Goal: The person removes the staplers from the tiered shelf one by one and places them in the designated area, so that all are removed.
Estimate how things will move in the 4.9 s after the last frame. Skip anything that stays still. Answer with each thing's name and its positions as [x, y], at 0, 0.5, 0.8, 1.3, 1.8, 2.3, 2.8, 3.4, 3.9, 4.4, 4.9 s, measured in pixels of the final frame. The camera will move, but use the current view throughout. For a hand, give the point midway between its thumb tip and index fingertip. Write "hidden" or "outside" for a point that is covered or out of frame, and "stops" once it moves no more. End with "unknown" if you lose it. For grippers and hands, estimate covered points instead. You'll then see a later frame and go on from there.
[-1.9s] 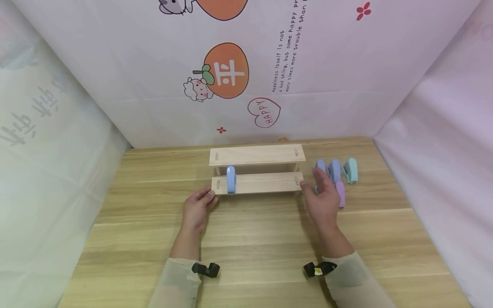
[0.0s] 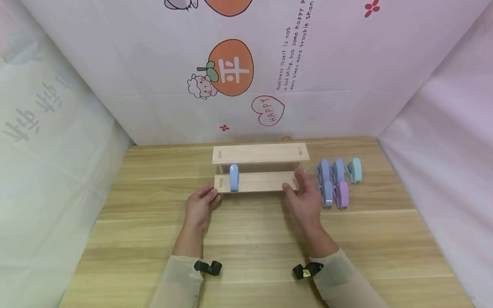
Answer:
right hand: [295, 177] [288, 178] [284, 179] [276, 178] [271, 178] [264, 178] [256, 180] [249, 180] [244, 180] [242, 180] [238, 179]

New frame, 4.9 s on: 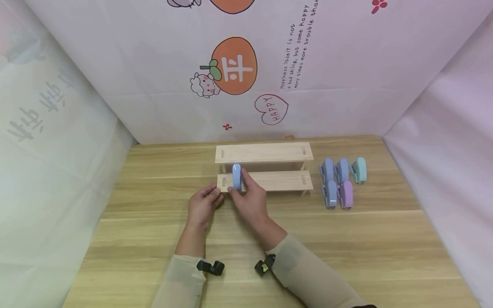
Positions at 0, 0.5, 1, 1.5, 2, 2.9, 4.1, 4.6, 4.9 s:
light blue stapler: [236, 176] [237, 177] [237, 177] [237, 177] [239, 178] [246, 175] [260, 174] [268, 173] [271, 173]
right hand: [241, 178] [240, 177] [243, 177] [243, 178] [245, 178] [253, 176] [266, 174] [275, 173] [279, 173]

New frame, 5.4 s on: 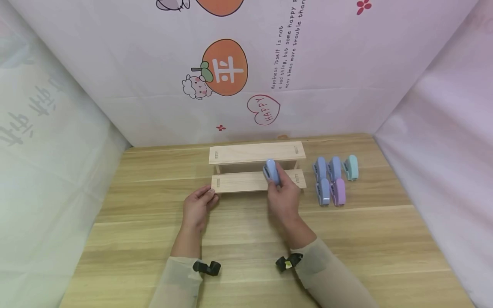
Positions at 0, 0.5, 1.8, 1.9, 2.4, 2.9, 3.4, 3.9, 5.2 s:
light blue stapler: [271, 172] [277, 173] [291, 174] [292, 174] [300, 176] [306, 177] [310, 177] [319, 178] [339, 178]
right hand: [278, 171] [284, 172] [297, 174] [299, 174] [306, 176] [313, 177] [316, 178] [326, 178] [344, 180]

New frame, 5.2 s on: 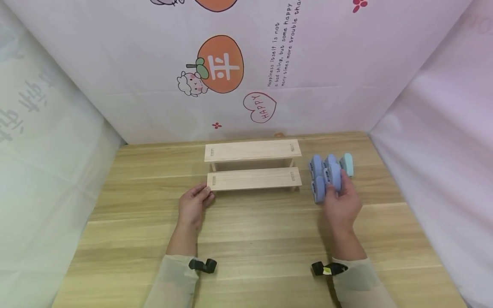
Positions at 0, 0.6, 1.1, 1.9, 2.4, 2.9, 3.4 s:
light blue stapler: [334, 176] [341, 178] [348, 180] [354, 184] [352, 186] stops
right hand: [340, 178] [347, 179] [354, 180] [360, 184] [359, 187] stops

